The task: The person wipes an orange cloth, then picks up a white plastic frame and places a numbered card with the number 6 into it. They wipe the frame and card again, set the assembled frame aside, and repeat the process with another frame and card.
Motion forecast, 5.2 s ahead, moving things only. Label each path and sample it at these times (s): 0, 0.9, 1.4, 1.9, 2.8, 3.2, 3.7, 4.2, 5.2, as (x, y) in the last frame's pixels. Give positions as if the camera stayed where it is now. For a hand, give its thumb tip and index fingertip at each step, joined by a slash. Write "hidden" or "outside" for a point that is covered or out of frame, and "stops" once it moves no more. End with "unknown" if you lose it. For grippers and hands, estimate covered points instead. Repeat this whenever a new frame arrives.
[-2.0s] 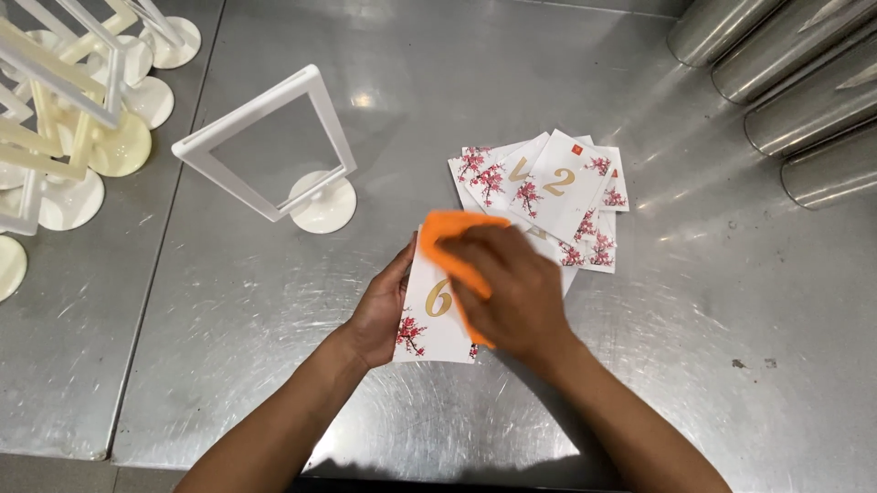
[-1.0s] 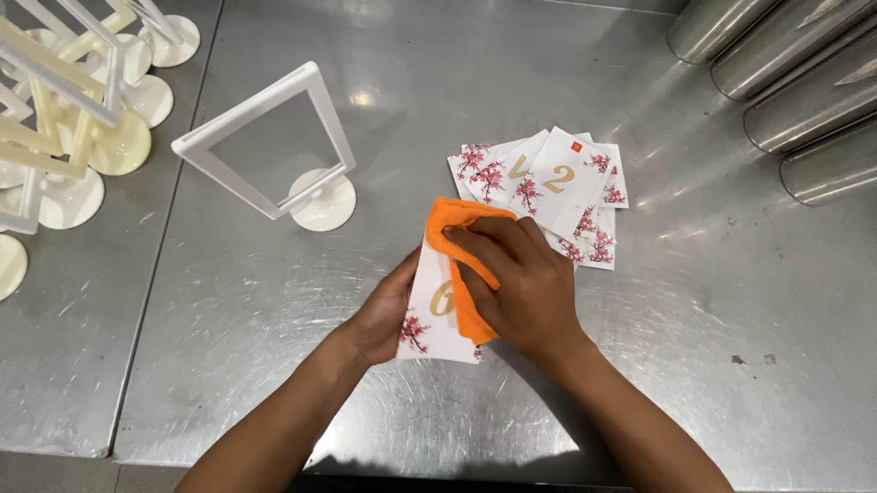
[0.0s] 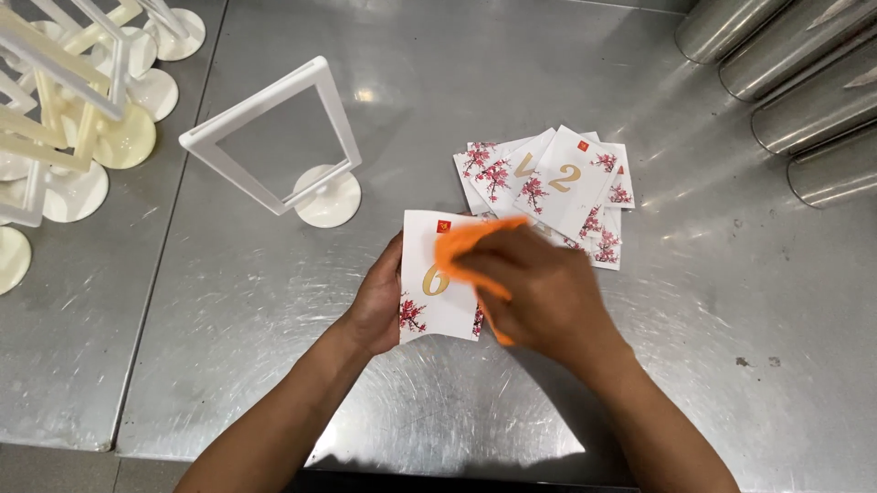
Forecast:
orange cloth: (473, 257) (414, 327) (421, 310) (497, 244) (543, 311) stops
number 6 card: (440, 277) (446, 270) (444, 265) (434, 268) (476, 222) (508, 189) (573, 145) (662, 108) (535, 186)
white plastic frame stand: (281, 147) (281, 147) (281, 147) (281, 147) (281, 147) (288, 142) (398, 185) (457, 242) (464, 252)
left hand: (412, 229)/(465, 234) (388, 210)/(472, 229) (383, 201)/(470, 228) (426, 229)/(463, 247) (339, 220)/(269, 216) (315, 174)/(286, 147) (390, 216)/(389, 216) (429, 260)/(421, 276) (437, 272)/(431, 281)
right hand: (484, 279)/(455, 269) (444, 359)/(416, 341) (422, 332)/(414, 316) (492, 247)/(486, 221) (516, 222)/(522, 194) (551, 194)/(559, 173) (619, 166)/(643, 148) (703, 146)/(746, 117) (575, 203)/(623, 130)

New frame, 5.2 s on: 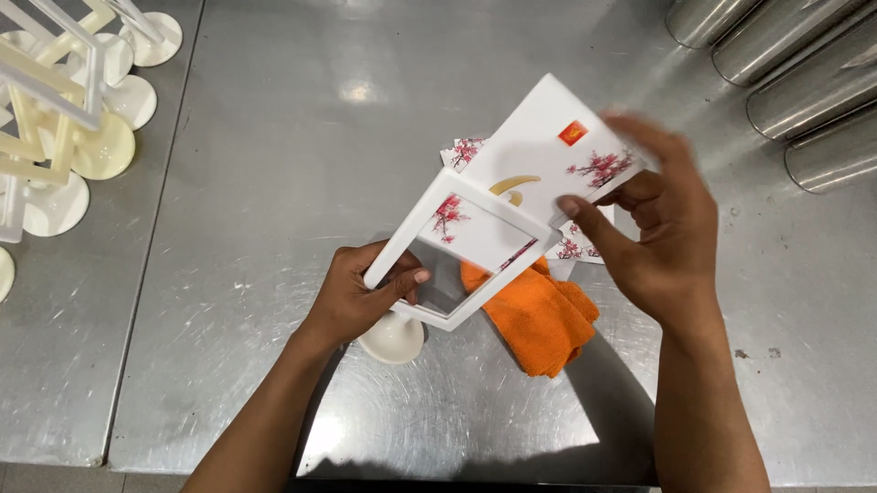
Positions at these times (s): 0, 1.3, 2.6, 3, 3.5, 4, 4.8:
orange cloth: (536, 314) (552, 259) (551, 240) (494, 272) (445, 264) (405, 292) (473, 216)
number 6 card: (521, 185) (281, 153) stops
white plastic frame stand: (452, 255) (281, 152) stops
clear plastic sheet: hidden hidden hidden (445, 273) (419, 263) (421, 267) (431, 262)
left hand: (426, 276)/(421, 284) (289, 185)/(258, 149) (433, 253)/(425, 253) (425, 279)/(443, 204) (377, 216)/(421, 182) (382, 214)/(439, 196) (390, 221)/(467, 216)
right hand: (562, 202)/(609, 125) (560, 246)/(533, 213) (542, 185)/(561, 144) (482, 240)/(471, 212) (453, 287)/(421, 237) (440, 320)/(392, 310) (498, 243)/(454, 213)

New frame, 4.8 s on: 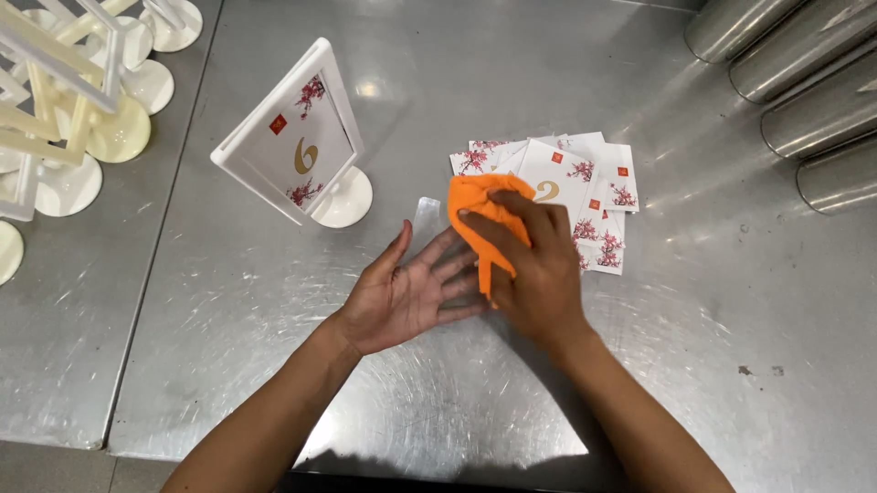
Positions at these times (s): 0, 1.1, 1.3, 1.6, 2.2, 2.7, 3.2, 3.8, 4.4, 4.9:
orange cloth: (486, 219) (499, 297) (461, 283) (472, 245) (442, 258) (418, 310) (417, 328) (542, 250) (434, 284) (471, 267)
clear plastic sheet: (441, 263) (435, 267) (422, 266) (421, 278) (433, 274) (440, 257) (442, 265) (439, 263) (431, 252) (441, 280)
left hand: (403, 219)/(479, 219) (435, 258)/(432, 210) (428, 236)/(424, 189) (383, 221)/(457, 220) (404, 209)/(477, 218) (404, 219)/(471, 211) (406, 221)/(479, 220) (437, 254)/(458, 220) (389, 203)/(484, 225) (403, 233)/(495, 263)
right hand: (509, 247)/(467, 215) (485, 283)/(474, 255) (460, 294)/(444, 256) (472, 269)/(450, 246) (437, 297)/(415, 282) (433, 332)/(393, 334) (445, 342)/(401, 348) (547, 218)/(561, 185) (437, 304)/(421, 277) (464, 280)/(452, 245)

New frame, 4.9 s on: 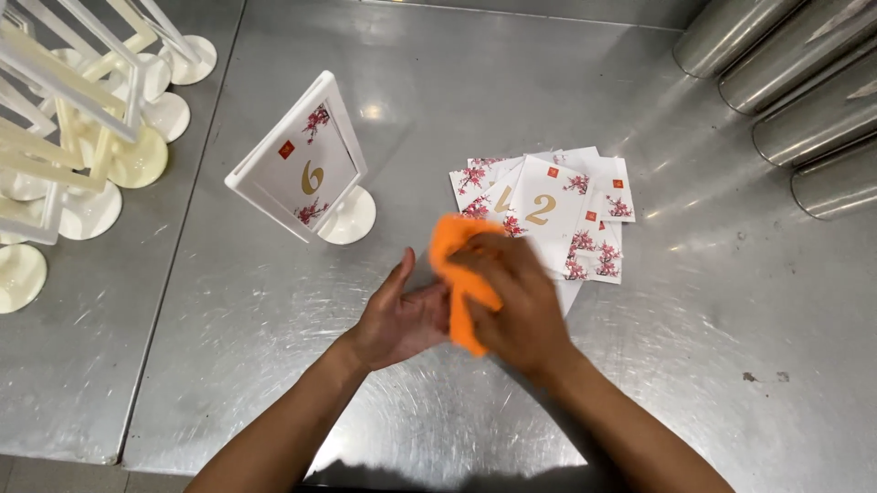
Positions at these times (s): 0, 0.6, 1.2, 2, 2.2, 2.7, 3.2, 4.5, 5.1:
orange cloth: (463, 274) (515, 265) (532, 262) (515, 284) stops
number 6 card: (306, 168) (306, 168) (306, 168) (329, 163) (381, 176) (465, 235) (476, 251) (461, 260) (409, 210)
white plastic frame stand: (303, 167) (303, 167) (303, 167) (330, 166) (384, 194) (458, 253) (466, 267) (460, 264) (411, 218)
clear plastic sheet: (441, 290) (447, 288) (444, 285) (556, 173) (583, 164) (649, 138) (587, 183) hidden hidden
left hand: (404, 246)/(494, 274) (409, 255)/(484, 251) (379, 252)/(467, 237) (336, 207)/(316, 185) (366, 223)/(359, 206) (424, 267)/(430, 250) (432, 280)/(438, 254) (432, 279)/(438, 251) (339, 233)/(374, 212)
right hand: (463, 289)/(451, 256) (522, 250)/(516, 232) (476, 280)/(467, 276) (589, 197)/(581, 203) (639, 179)/(631, 184) (719, 152)/(710, 160) (665, 162)/(668, 169) (511, 249)/(509, 199) (459, 277)/(450, 255)

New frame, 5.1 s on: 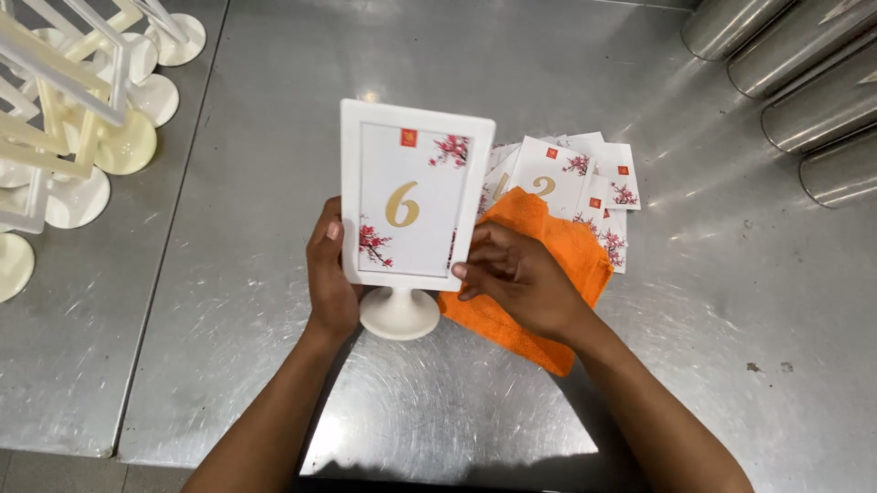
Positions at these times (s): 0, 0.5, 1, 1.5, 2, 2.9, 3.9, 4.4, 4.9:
orange cloth: (537, 274) (537, 274) (537, 274) (537, 274) (537, 274) (506, 262) (388, 279) (447, 204) (425, 224)
number 6 card: (407, 200) (441, 178) outside (508, 41) (415, 197) (416, 237) (420, 241) (432, 265) (423, 257)
white plastic frame stand: (408, 208) (444, 186) (598, 18) (507, 52) (417, 210) (418, 248) (420, 249) (427, 274) (422, 265)
left hand: (334, 224)/(370, 202) (347, 211)/(407, 188) (361, 216)/(407, 202) (357, 202)/(380, 180) (331, 208)/(434, 210) (351, 208)/(426, 204) (367, 203)/(455, 216) (392, 220)/(455, 230) (373, 212)/(441, 222)
right hand: (458, 269)/(449, 247) (496, 240)/(481, 217) (627, 46)/(631, 39) (521, 117)/(526, 91) (461, 257)/(446, 225) (518, 302)/(509, 269) (369, 344)/(390, 307) (462, 243)/(431, 213) (451, 265)/(427, 236)

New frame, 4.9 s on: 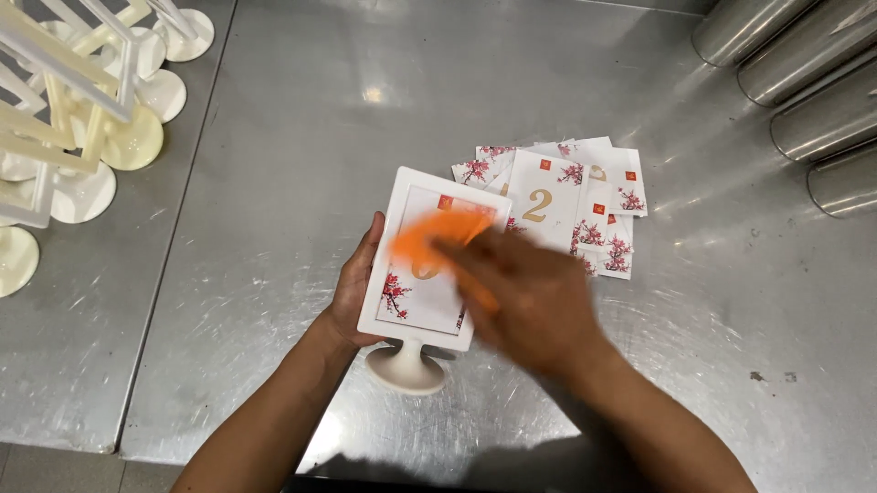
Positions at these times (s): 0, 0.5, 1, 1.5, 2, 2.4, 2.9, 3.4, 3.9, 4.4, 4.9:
orange cloth: (444, 242) (444, 310) (428, 234) (416, 330) (453, 194) (472, 203) (477, 256) (472, 268) (451, 265) (434, 226) (398, 303)
number 6 card: (430, 263) (430, 254) (438, 285) (434, 260) (454, 296) (440, 281) (401, 232) (428, 251) (416, 261) (426, 287) (428, 253)
white plastic frame stand: (429, 271) (429, 265) (435, 294) (433, 268) (446, 305) (436, 292) (406, 246) (434, 264) (411, 268) (421, 296) (419, 264)
left hand: (381, 217)/(448, 228) (377, 215)/(449, 223) (407, 243)/(453, 263) (382, 218)/(459, 231) (422, 240)/(495, 260) (378, 225)/(478, 247) (349, 202)/(413, 195) (392, 228)/(424, 184) (363, 223)/(433, 233) (409, 253)/(449, 261) (388, 205)/(461, 234)
right hand: (459, 273)/(436, 244) (461, 353)/(444, 329) (434, 275)/(417, 244) (446, 376)/(421, 362) (490, 224)/(447, 215) (509, 236)/(486, 219) (514, 260)/(499, 249) (469, 237)/(467, 213) (461, 258)/(444, 238) (442, 267)/(425, 239) (426, 337)/(409, 334)

